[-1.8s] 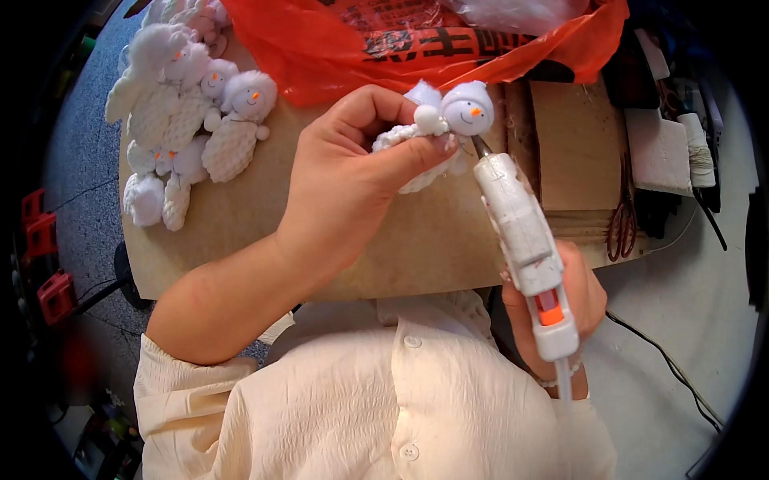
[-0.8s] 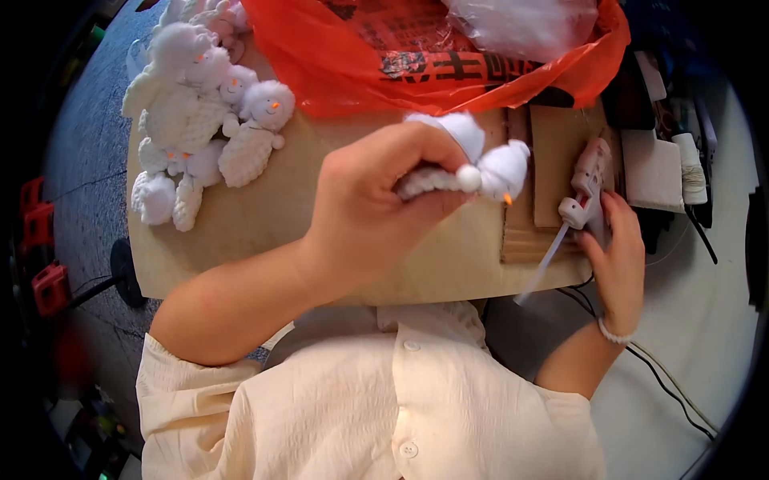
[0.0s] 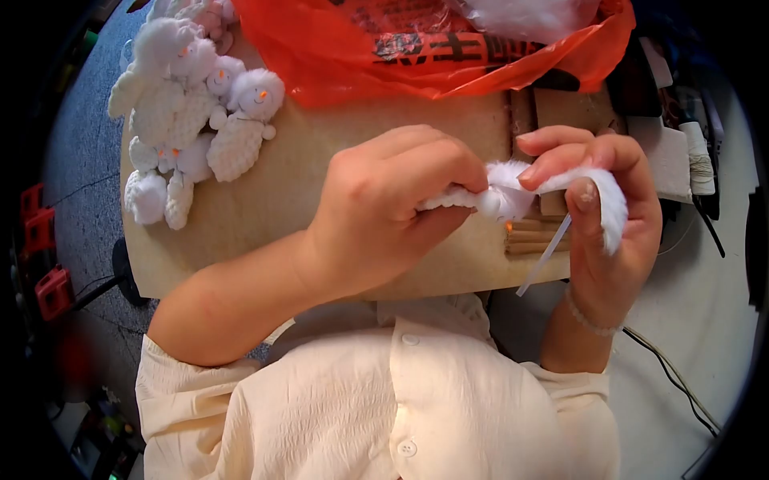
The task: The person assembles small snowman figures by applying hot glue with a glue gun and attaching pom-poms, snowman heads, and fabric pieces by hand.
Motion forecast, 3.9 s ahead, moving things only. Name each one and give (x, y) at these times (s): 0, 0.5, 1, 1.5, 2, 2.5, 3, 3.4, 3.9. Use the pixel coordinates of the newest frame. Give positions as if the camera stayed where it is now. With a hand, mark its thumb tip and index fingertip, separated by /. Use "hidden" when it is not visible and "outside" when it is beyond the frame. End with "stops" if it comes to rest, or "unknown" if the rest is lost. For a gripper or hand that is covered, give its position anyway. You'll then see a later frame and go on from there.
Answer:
small white knitted snowman: (475, 196) (475, 195) (472, 194) (465, 183) (462, 186) (460, 179) (452, 170) (457, 169) (460, 182)
white fluffy fabric strip: (582, 179) (575, 197) (569, 190) (556, 201) (549, 203) (528, 206) (512, 190) (507, 184) (517, 188)
left hand: (447, 200)/(464, 182) (457, 200)/(465, 181) (460, 204)/(468, 180) (467, 196)/(458, 163) (460, 182)/(457, 156) (453, 172)/(454, 145) (447, 159)/(446, 137) (459, 169)/(450, 142) (472, 183)/(457, 131)
right hand: (580, 190)/(578, 162) (590, 209)/(575, 181) (604, 199)/(579, 167) (580, 222)/(568, 197) (557, 240)/(558, 206) (521, 235)/(541, 221) (500, 230)/(509, 195) (494, 218)/(502, 178) (512, 207)/(523, 179)

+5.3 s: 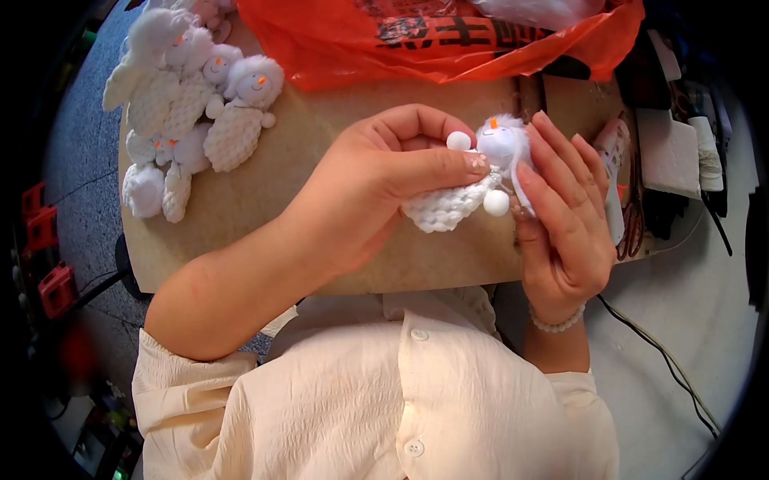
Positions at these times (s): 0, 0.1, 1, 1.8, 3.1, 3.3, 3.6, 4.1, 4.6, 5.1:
white hot glue gun: (612, 163) (612, 163) (612, 163) (612, 163) (612, 176) (638, 231) (606, 262) (599, 248) (636, 175) (612, 167)
small white knitted snowman: (470, 178) (470, 177) (463, 176) (493, 168) (493, 186) (492, 182) (501, 196) (498, 200) stops
white fluffy fabric strip: (521, 174) (519, 175) (509, 131) (525, 169) (504, 188) (500, 183) (503, 199) stops
left hand: (470, 152)/(472, 135) (472, 151)/(474, 140) (456, 136)/(476, 142) (503, 180)/(494, 97) (465, 167)/(474, 161) (461, 162)/(471, 155) (469, 180)/(483, 172) (471, 192)/(487, 185) (469, 174)/(481, 171) (472, 178)/(476, 171)
right hand: (516, 199)/(514, 166) (520, 202)/(517, 171) (511, 186)/(507, 166) (526, 197)/(541, 154) (612, 211)/(627, 185) (610, 259)/(621, 209) (578, 311)/(596, 259) (569, 284)/(594, 244) (611, 203)/(632, 187) (501, 237)/(535, 166)

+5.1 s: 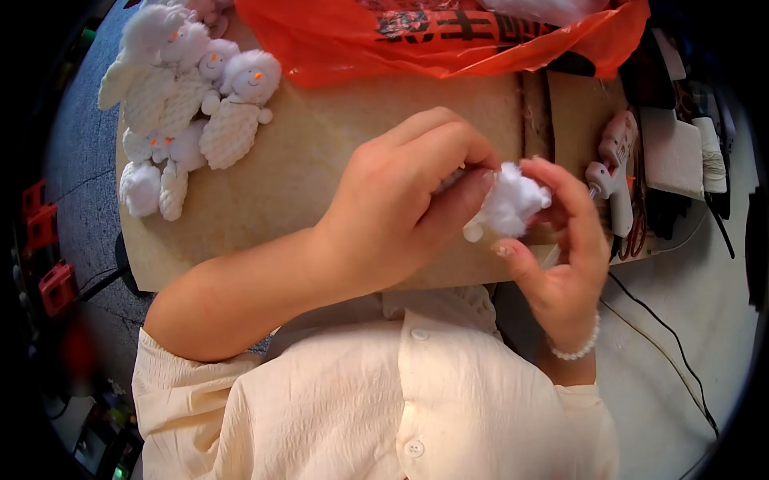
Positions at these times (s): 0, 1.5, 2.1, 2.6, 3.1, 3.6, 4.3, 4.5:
small white knitted snowman: (495, 196) (486, 197) (492, 202) (488, 209) (192, 75) (192, 105) stops
white fluffy fabric strip: (505, 200) (513, 195) (509, 194) (509, 195) (206, 56) hidden hidden hidden
left hand: (473, 175)/(478, 168) (488, 216)/(480, 164) (495, 214)/(489, 139) (501, 217)/(494, 139) (201, 105)/(190, 72) outside unknown
right hand: (503, 237)/(539, 163) (499, 221)/(520, 174) (495, 235)/(576, 153) (499, 230)/(566, 166) (543, 223)/(600, 174) (544, 238)/(566, 214) unknown

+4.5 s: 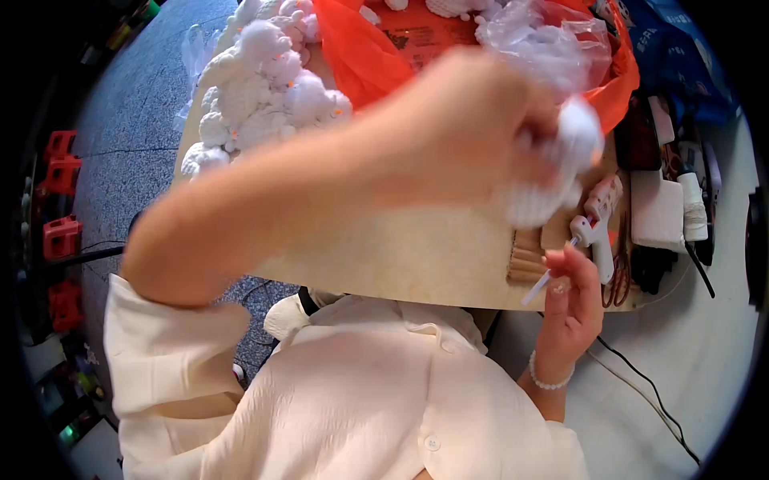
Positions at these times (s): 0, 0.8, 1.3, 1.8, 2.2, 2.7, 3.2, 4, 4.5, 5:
white hot glue gun: (597, 218) (630, 259) (566, 282) (564, 286) (610, 231) (596, 214) stops
small white knitted snowman: (555, 166) (510, 205) (513, 205) (512, 210) (512, 204) (508, 206) (509, 207) (506, 203) (494, 189) (491, 190)
white fluffy fabric strip: hidden hidden hidden hidden hidden hidden hidden (557, 269) (540, 244) (514, 244)
left hand: (540, 174)/(531, 149) (473, 220)/(498, 204) (471, 227)/(501, 209) (474, 228)/(500, 211) (470, 217)/(499, 203) (467, 222)/(492, 205) (475, 226)/(492, 207) (465, 220)/(493, 202) (465, 192)/(479, 180) (463, 195)/(478, 183)
right hand: (546, 279)/(564, 247) (604, 275)/(604, 253) (538, 310)/(548, 286) (537, 315)/(552, 295) (594, 251)/(612, 242) (590, 77)/(588, 72) (545, 47)/(549, 45) (550, 280)/(563, 246) (540, 250)/(577, 201) (501, 256)/(519, 243)

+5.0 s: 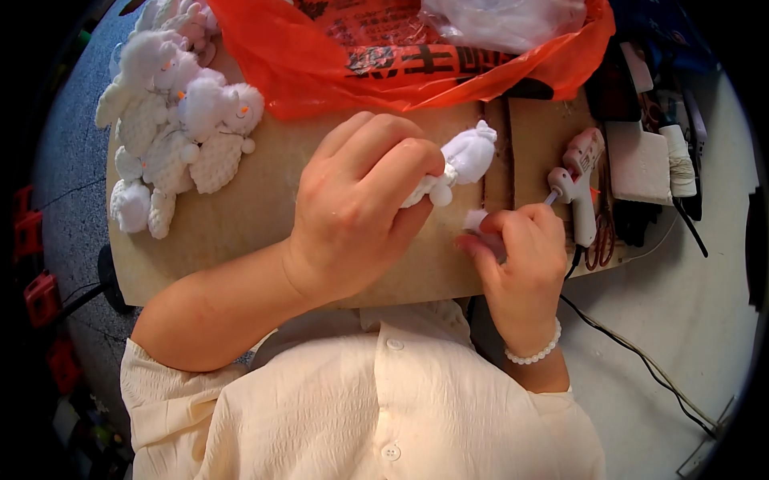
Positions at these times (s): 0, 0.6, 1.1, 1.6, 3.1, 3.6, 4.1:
small white knitted snowman: (446, 172) (457, 182) (465, 197) (459, 186) (459, 192) (462, 193) (470, 203)
white fluffy fabric strip: (483, 227) (499, 245) (494, 259) (487, 256) (449, 251) (444, 282) (491, 238)
left hand: (411, 182)/(427, 167) (416, 194)/(433, 177) (428, 212)/(442, 188) (420, 203)/(434, 180) (420, 203)/(439, 184) (417, 202)/(438, 185) (430, 240)/(454, 211)
right hand: (469, 241)/(489, 226) (503, 255)/(509, 228) (477, 270)/(496, 259) (494, 268)/(498, 248) (462, 268)/(460, 253) (454, 286)/(456, 271) (501, 222)/(496, 209)

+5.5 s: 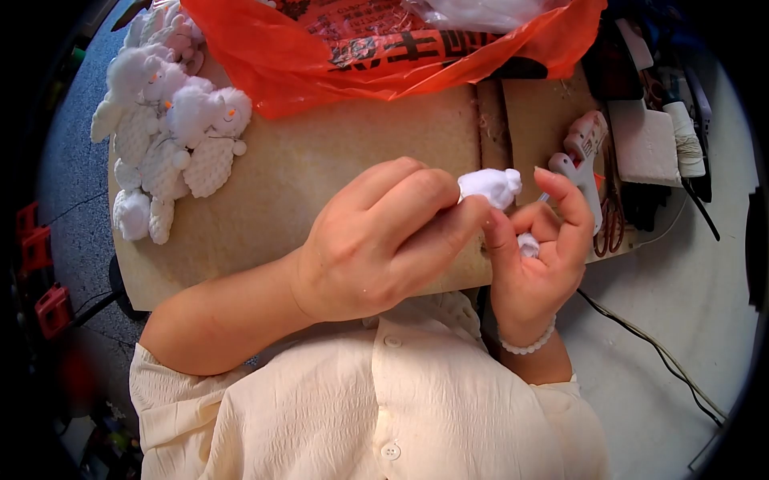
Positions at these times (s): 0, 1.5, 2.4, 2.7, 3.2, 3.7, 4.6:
white hot glue gun: (582, 158) (590, 254) (559, 252) (559, 253) (559, 254) (557, 252) (563, 249)
small white knitted snowman: (473, 192) (453, 196) (446, 192) (441, 187) (437, 178) (434, 173) (432, 168)
white fluffy fabric strip: (521, 242) (455, 124) (449, 125) (445, 123) (443, 123) (440, 121) (431, 120)
left hand: (431, 233)/(476, 196) (427, 204)/(454, 175) (426, 198)/(445, 170) (425, 190)/(443, 163) (424, 188)/(441, 159) (428, 179)/(438, 155) (436, 179)/(439, 152)
right hand: (481, 212)/(537, 169) (572, 302)/(566, 227) (538, 294)/(535, 244) (539, 294)/(536, 248) (540, 294)/(537, 248) (540, 290)/(536, 249) (542, 291)/(541, 245)

